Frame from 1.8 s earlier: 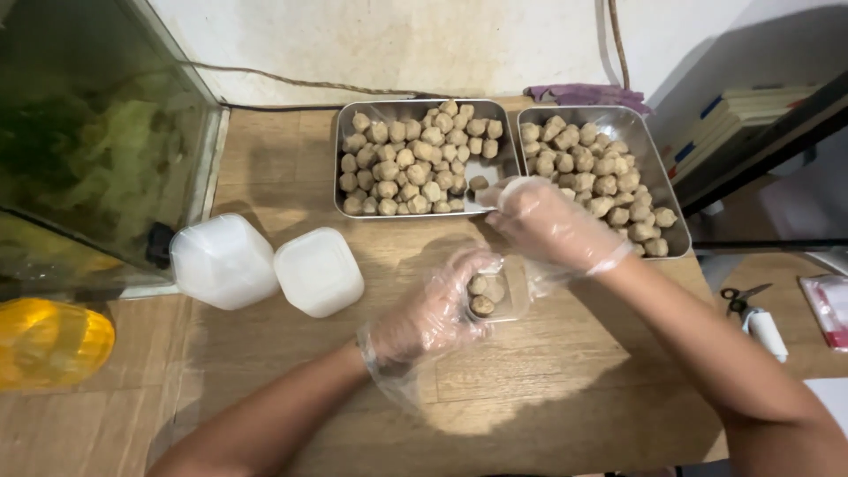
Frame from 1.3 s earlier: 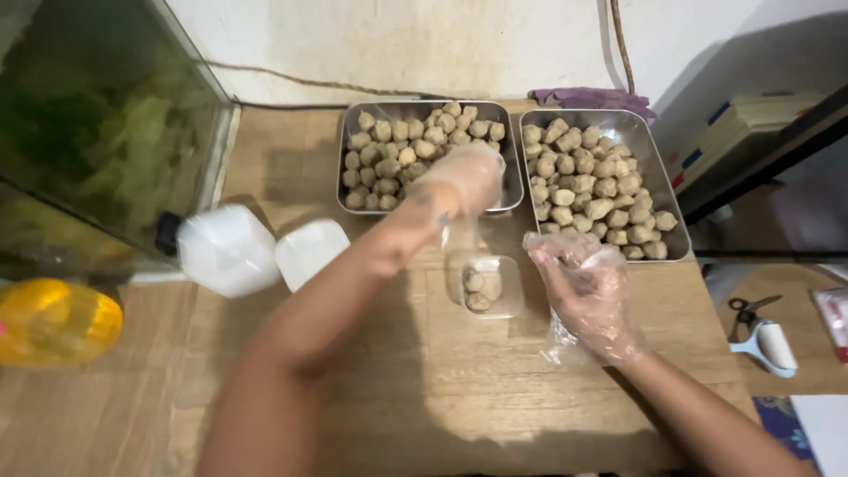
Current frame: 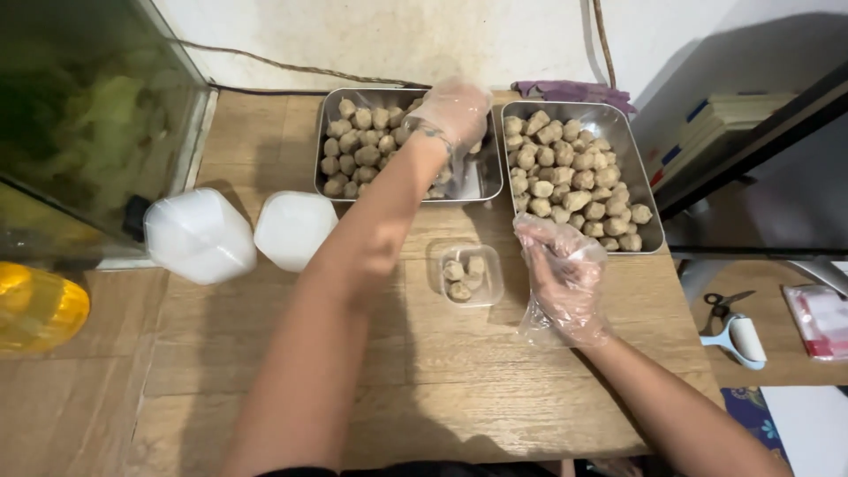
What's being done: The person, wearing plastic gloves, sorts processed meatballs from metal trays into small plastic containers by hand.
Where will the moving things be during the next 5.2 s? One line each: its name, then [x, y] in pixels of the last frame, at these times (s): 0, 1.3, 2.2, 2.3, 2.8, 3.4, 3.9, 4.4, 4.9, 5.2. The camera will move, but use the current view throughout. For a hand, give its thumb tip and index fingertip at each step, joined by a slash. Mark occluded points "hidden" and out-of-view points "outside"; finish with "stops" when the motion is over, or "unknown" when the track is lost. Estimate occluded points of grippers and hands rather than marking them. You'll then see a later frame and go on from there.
small clear plastic container: [470, 276] [470, 276] [470, 276] [474, 278] [466, 282] [553, 334] hidden hidden hidden hidden
clear plastic lid: hidden hidden [447, 258] [475, 266] [468, 276] [554, 329] hidden hidden hidden hidden
small clear plastic container: hidden hidden hidden hidden hidden hidden hidden [183, 237] [192, 207] [438, 287]
left hand: [465, 119]/[472, 122] [364, 240]/[390, 216] [442, 299]/[453, 201] [488, 321]/[492, 230] [462, 318]/[448, 234] [541, 335]/[545, 299] [443, 309]/[452, 299] [197, 293]/[202, 185] [208, 282]/[225, 174] [429, 334]/[444, 256]
right hand: [529, 248]/[527, 227] [524, 250]/[526, 229] [479, 313]/[491, 217] [486, 308]/[479, 227] [479, 320]/[461, 264] [496, 241]/[494, 222] [453, 178]/[457, 181] [476, 234]/[469, 225] [483, 218]/[507, 251] [458, 271]/[443, 245]

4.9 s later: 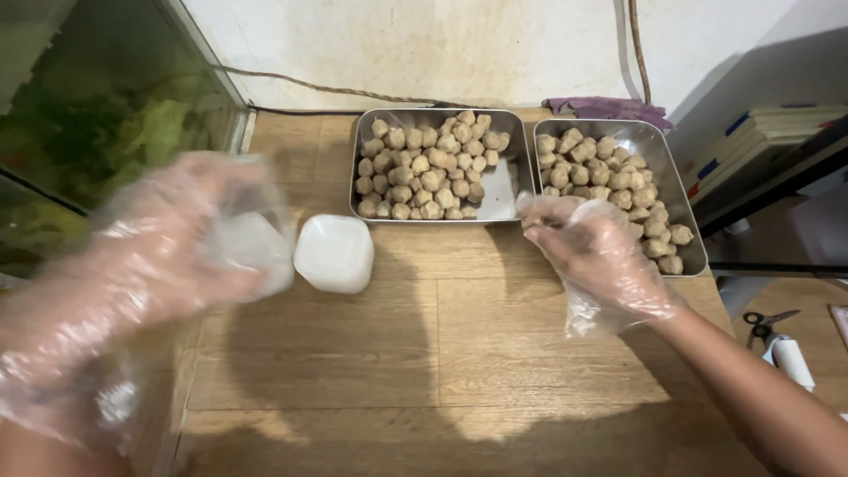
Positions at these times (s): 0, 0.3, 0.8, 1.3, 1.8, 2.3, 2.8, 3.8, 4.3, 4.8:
small clear plastic container: [252, 223] [486, 304] [501, 301] [495, 301] [495, 300] [491, 301] [499, 303] [497, 296] stops
clear plastic lid: hidden hidden hidden hidden hidden hidden hidden hidden [332, 244] [358, 222]
left hand: [264, 294]/[280, 190] [476, 351]/[489, 272] [503, 359]/[512, 267] [487, 337]/[498, 257] [495, 357]/[502, 265] [490, 300]/[513, 254] [501, 358]/[504, 261] [467, 344]/[480, 249] [324, 300]/[346, 239] [383, 209]/[378, 203]
right hand: [529, 234]/[554, 268] [506, 287]/[490, 261] [463, 205]/[471, 195] [536, 241]/[531, 242] [477, 200]/[476, 195] [518, 265]/[505, 258] [465, 219]/[469, 217] [542, 277]/[543, 304] [602, 271]/[591, 244] [545, 295]/[543, 243]

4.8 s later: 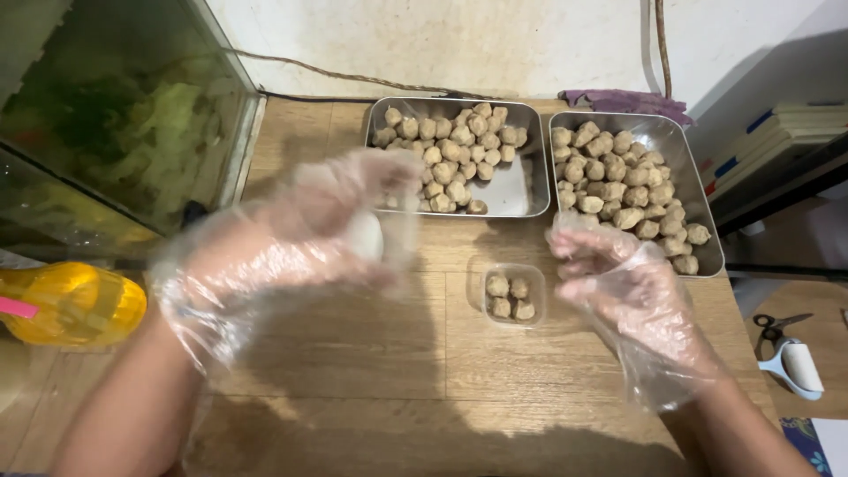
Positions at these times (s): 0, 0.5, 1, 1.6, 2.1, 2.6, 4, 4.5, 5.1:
small clear plastic container: [511, 294] [522, 289] [517, 298] [643, 421] hidden hidden hidden hidden hidden
clear plastic lid: [395, 225] [527, 274] [518, 291] [643, 417] hidden hidden hidden hidden hidden
small clear plastic container: hidden hidden hidden hidden [257, 241] [268, 236] [507, 292] stops
left hand: [400, 205]/[395, 198] [526, 320]/[503, 226] [512, 311]/[508, 278] [490, 323]/[497, 275] [267, 294]/[276, 256] [262, 301]/[288, 192] [514, 349]/[517, 256] [506, 343]/[507, 272] [495, 303]/[512, 254]
right hand: [560, 296]/[560, 243] [543, 328]/[545, 314] [542, 327]/[535, 324] [474, 214]/[482, 211] [510, 213]/[505, 227] [540, 278]/[541, 278] [488, 215]/[466, 201] [505, 229]/[505, 215] [458, 210]/[479, 207]

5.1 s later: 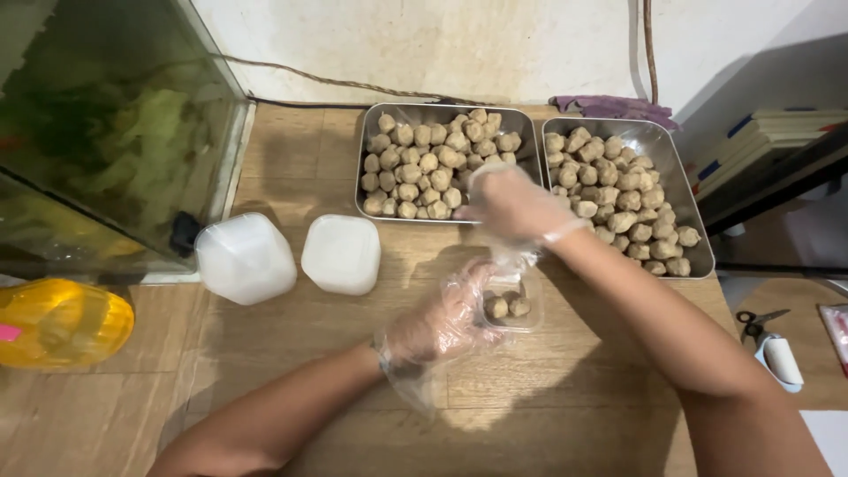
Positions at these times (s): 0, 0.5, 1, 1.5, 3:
left hand: [499, 308]/[513, 258] [504, 284]/[510, 259] [497, 284]/[515, 257] [505, 352]/[501, 248] [499, 271]/[484, 239]
right hand: [456, 215]/[476, 212] [507, 274]/[522, 266] [488, 212]/[495, 217] [530, 283]/[535, 314] [534, 312]/[538, 290]

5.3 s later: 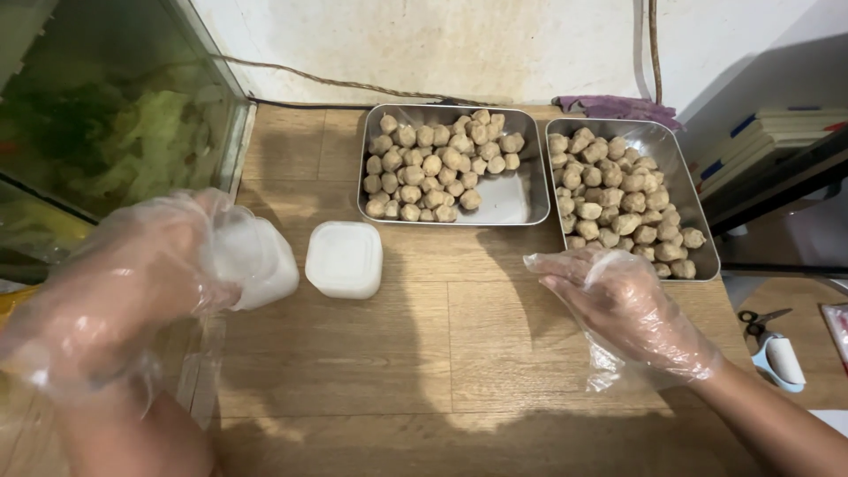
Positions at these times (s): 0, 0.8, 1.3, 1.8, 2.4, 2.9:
small clear plastic container: [238, 252] [509, 320] [506, 312] stops
beige meatball: [469, 199] [475, 204] [498, 317] stops
left hand: [232, 300]/[244, 232] [502, 372]/[520, 290] [504, 349]/[518, 273] [508, 364]/[515, 298] [504, 359]/[506, 306] [503, 358]/[497, 315]
right hand: [573, 293]/[581, 307] [458, 220]/[469, 212] [524, 273]/[512, 261] [526, 182]/[520, 179] [504, 207]/[512, 210] [494, 235]/[511, 227]

